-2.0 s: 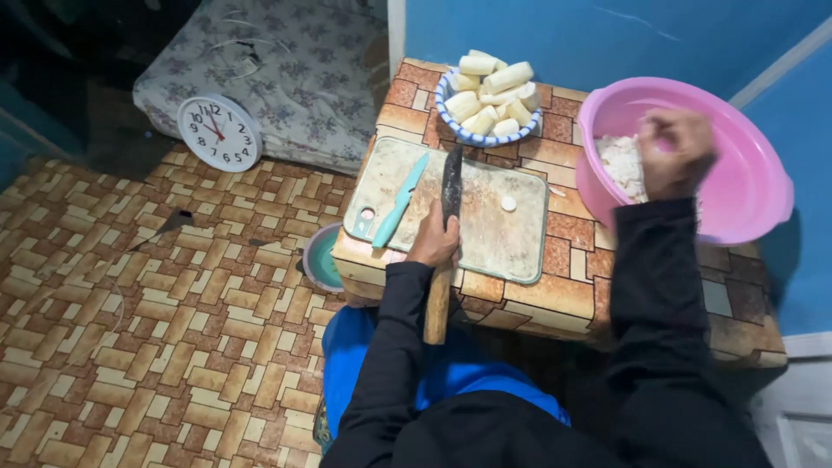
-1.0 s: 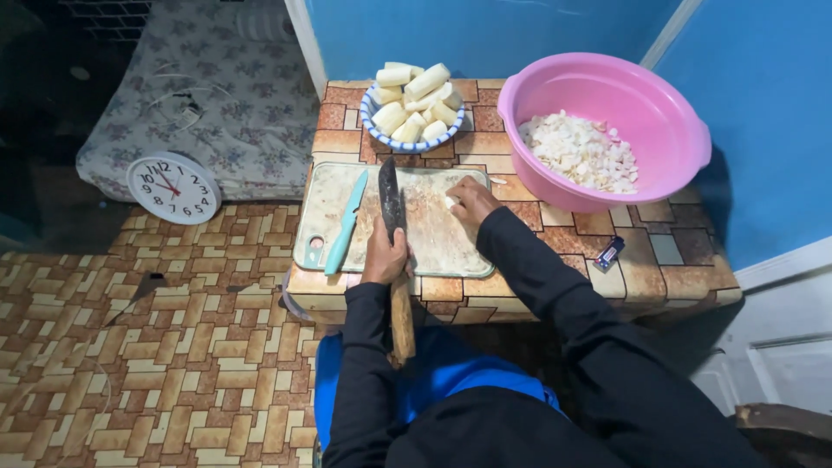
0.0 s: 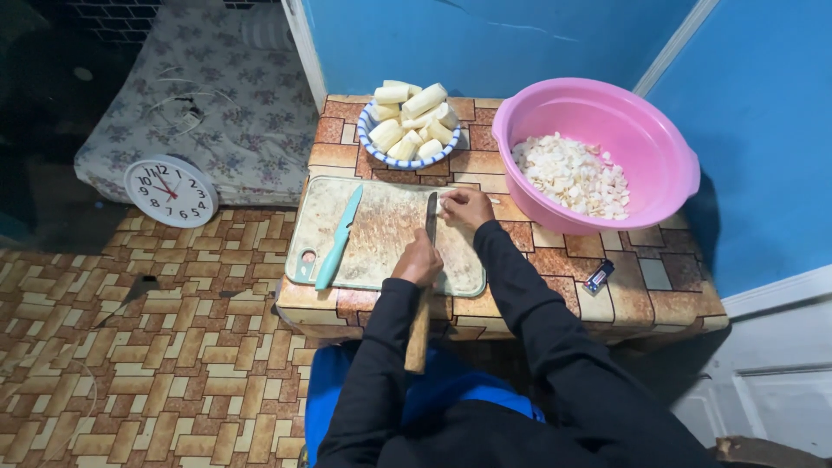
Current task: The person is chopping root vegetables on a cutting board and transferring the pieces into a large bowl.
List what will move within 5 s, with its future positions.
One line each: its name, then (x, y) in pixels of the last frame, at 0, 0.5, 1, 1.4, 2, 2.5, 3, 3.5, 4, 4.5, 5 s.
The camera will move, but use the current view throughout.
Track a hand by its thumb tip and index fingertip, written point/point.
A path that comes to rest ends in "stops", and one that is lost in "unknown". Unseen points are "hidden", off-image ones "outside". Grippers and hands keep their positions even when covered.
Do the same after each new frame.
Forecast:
left hand: (438, 252)/(429, 245) (435, 256)/(428, 247) (434, 253)/(430, 245) (434, 243)/(432, 239) (420, 251)/(413, 245) (425, 257)/(419, 252) (426, 259)/(419, 251) (428, 266)/(423, 251) (428, 265)/(425, 253) (428, 249)/(428, 246) (429, 267)/(423, 251)

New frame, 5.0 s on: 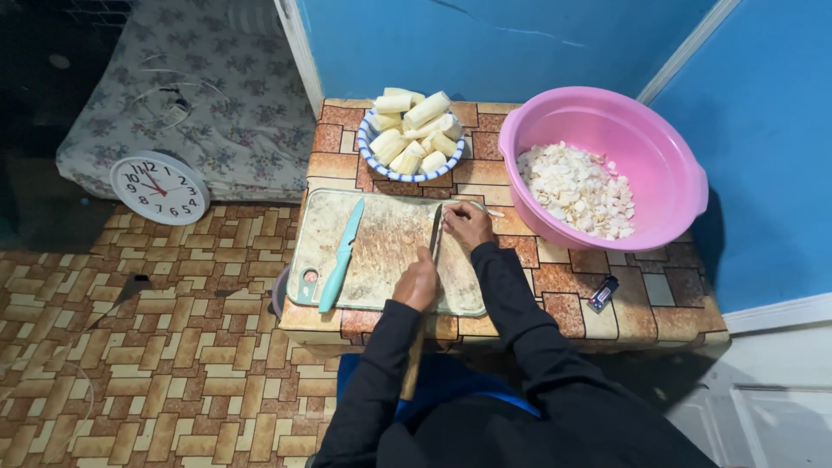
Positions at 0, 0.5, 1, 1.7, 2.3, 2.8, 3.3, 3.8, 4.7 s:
large knife with wooden handle: (432, 254) (437, 250) (434, 248) (428, 260) (424, 266) (423, 267) (423, 266) (386, 273) (433, 266)
left hand: (436, 283)/(430, 267) (435, 263)/(434, 258) (435, 265)/(430, 258) (436, 274)/(427, 266) (435, 274)/(430, 274) (440, 283)/(431, 280) (434, 274)/(429, 272) (396, 271)/(402, 257) (440, 283)/(432, 277)

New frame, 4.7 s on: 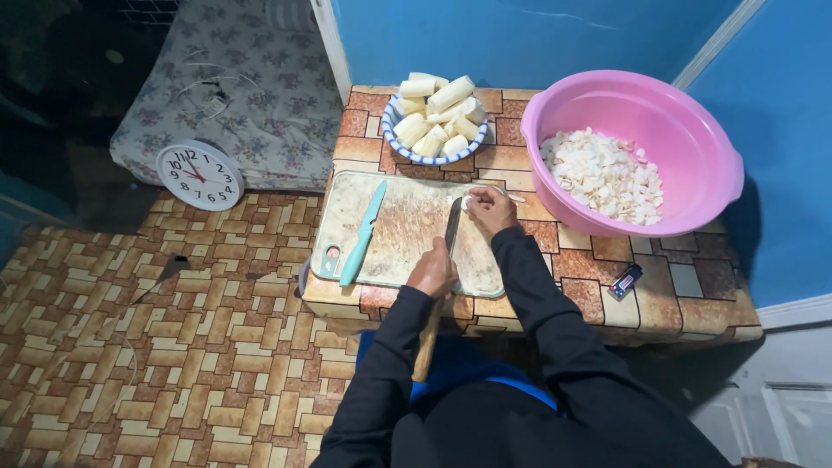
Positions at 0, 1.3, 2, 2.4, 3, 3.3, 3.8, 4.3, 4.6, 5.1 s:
large knife with wooden handle: (449, 246) (458, 228) (458, 236) (456, 234) (438, 244) (446, 244) (453, 238) (456, 232) (458, 226) (456, 235)
left hand: (455, 262)/(448, 257) (459, 241)/(455, 234) (461, 259)/(457, 249) (457, 252)/(453, 244) (447, 255)/(442, 250) (454, 259)/(448, 252) (457, 263)/(452, 249) (458, 248)/(455, 244) (460, 238)/(457, 234) (454, 254)/(453, 248)

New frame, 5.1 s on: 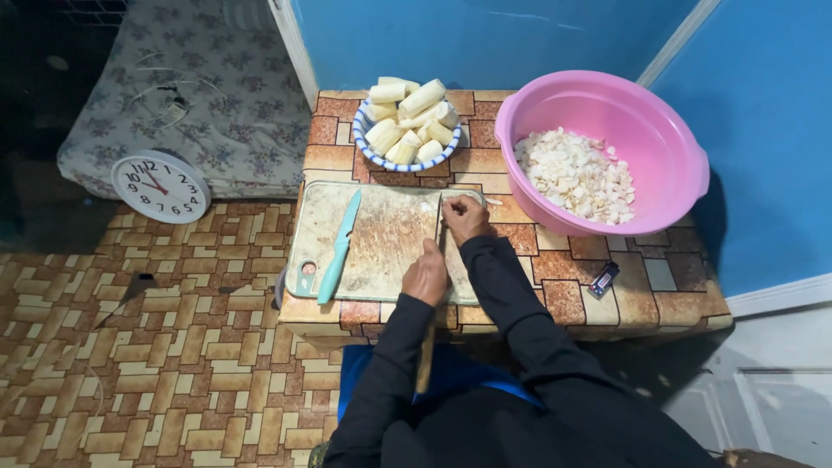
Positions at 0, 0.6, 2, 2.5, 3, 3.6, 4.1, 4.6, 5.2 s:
left hand: (436, 264)/(435, 257) (442, 246)/(438, 243) (439, 255)/(435, 249) (439, 268)/(432, 255) (436, 261)/(429, 251) (435, 258)/(428, 249) (436, 265)/(425, 250) (438, 270)/(429, 257) (443, 254)/(438, 249)

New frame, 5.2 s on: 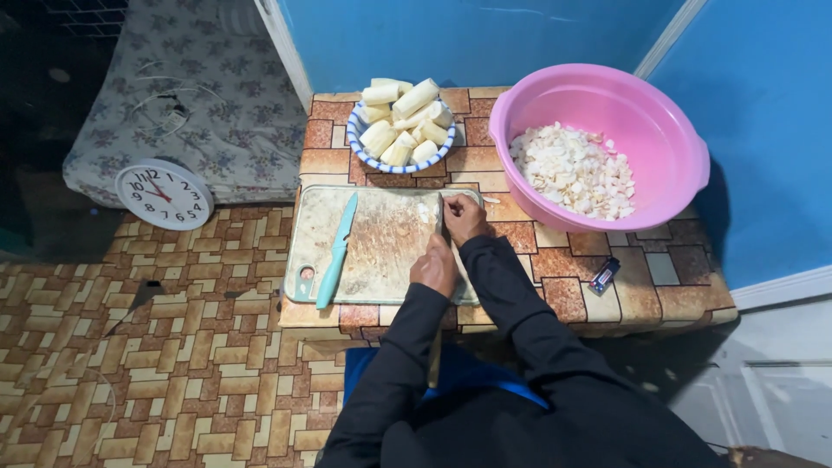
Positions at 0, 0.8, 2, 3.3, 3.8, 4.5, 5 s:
large knife with wooden handle: (439, 239) (439, 228) (425, 243) (425, 249) (428, 244) (442, 236) (441, 234)
left hand: (443, 254)/(438, 249) (442, 240)/(439, 237) (430, 263)/(422, 254) (432, 254)/(429, 233) (435, 250)/(425, 228) (454, 240)/(429, 218) (454, 231)/(430, 215)

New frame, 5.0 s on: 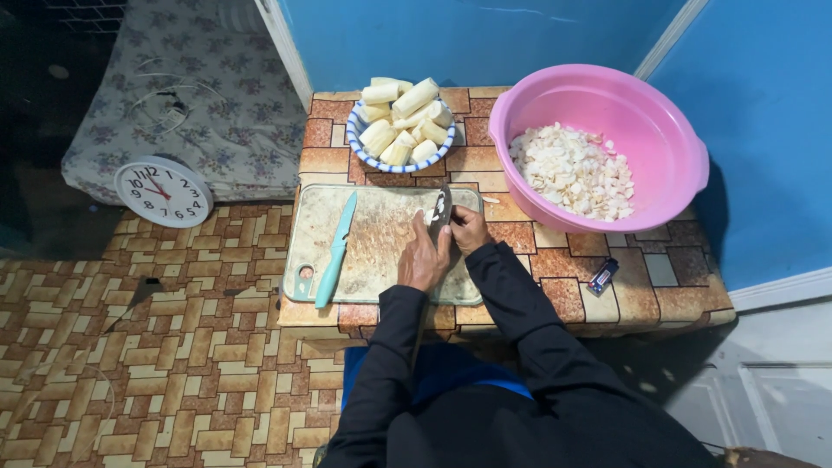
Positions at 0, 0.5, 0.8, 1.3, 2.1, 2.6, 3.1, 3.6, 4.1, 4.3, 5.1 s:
large knife with wooden handle: (435, 231) (436, 227) (437, 221) (433, 217) (436, 210) (436, 209) (431, 208) (435, 211) (433, 209) (434, 214) (432, 219)
left hand: (448, 229)/(424, 213) (446, 226)/(425, 214) (445, 224)/(425, 212) (446, 218)/(428, 225) (445, 207)/(428, 220) (445, 205)/(429, 218) (440, 207)/(426, 223) (444, 211)/(427, 222) (442, 207)/(427, 223) (448, 210)/(427, 221) (442, 219)/(427, 232)

